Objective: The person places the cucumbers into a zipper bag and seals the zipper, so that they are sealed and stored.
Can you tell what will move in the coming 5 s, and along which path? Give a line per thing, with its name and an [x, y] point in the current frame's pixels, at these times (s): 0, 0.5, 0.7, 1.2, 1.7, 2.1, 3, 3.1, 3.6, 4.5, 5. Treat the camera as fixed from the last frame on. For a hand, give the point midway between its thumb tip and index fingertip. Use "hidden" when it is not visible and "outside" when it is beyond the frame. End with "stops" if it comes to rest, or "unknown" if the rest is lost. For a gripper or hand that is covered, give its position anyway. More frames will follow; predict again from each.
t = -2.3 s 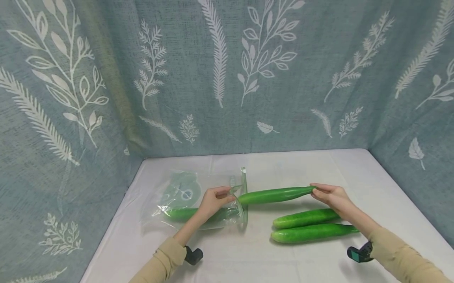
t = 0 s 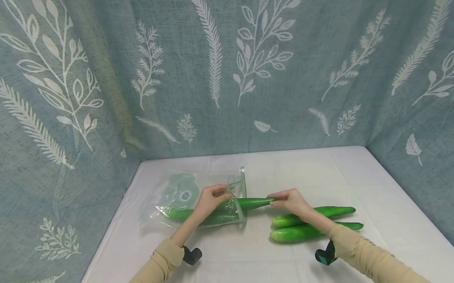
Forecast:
green cucumber: [238, 204] [230, 204] [227, 204] [219, 203] [211, 204] stops
right hand: [258, 199] [252, 198] [249, 199] [241, 202] [233, 205] [230, 207] [233, 206] [234, 205] [238, 204] [251, 205] [262, 206]

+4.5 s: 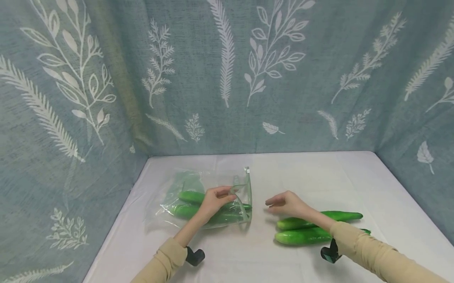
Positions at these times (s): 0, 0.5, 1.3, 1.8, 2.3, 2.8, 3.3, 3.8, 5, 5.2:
right hand: [258, 205] [268, 207] [296, 200] [316, 198] [334, 205] [339, 211] stops

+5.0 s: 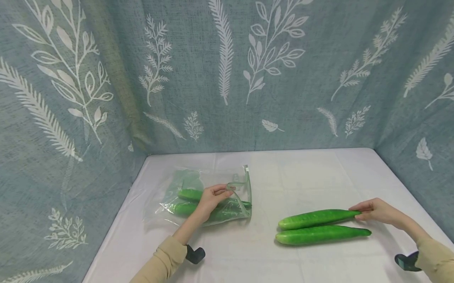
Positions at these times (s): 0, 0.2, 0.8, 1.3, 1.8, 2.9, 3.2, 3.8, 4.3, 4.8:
green cucumber: [319, 216] [318, 216] [318, 216] [318, 216] [316, 216] [312, 202] [310, 200] [305, 194] [299, 195] [288, 194]
right hand: [339, 212] [339, 212] [339, 212] [339, 210] [338, 209] [335, 201] unknown

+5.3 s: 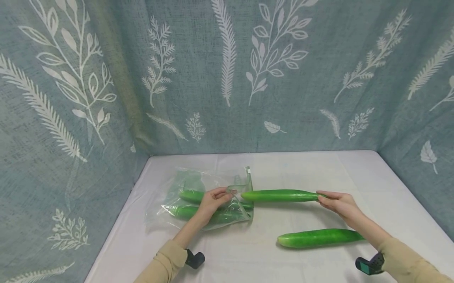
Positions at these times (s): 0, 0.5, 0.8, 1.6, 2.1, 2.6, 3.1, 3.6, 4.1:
green cucumber: [281, 195] [271, 195] [264, 195] [247, 194] [237, 193] [227, 194] [222, 193] stops
right hand: [305, 193] [293, 192] [286, 192] [267, 195] [257, 195] [247, 197] [243, 199] stops

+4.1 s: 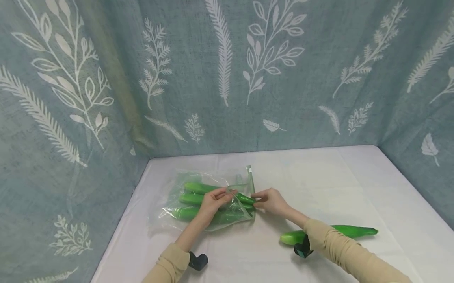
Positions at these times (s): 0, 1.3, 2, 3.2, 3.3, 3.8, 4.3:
right hand: [243, 199] [271, 210] [298, 208] [334, 214] [337, 215] [346, 220] [348, 226]

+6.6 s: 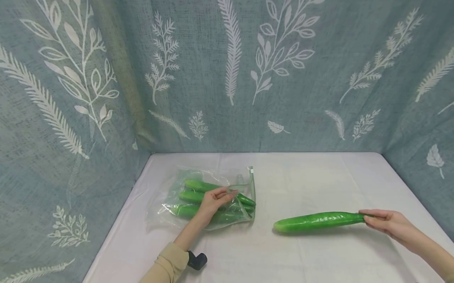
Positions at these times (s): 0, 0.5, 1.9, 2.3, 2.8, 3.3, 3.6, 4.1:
green cucumber: [321, 221] [317, 206] [292, 198] [285, 196] [275, 193] [266, 190] [261, 189] [252, 189]
right hand: [349, 213] [346, 205] [316, 198] [310, 196] [300, 193] [290, 191] [284, 190] [274, 191]

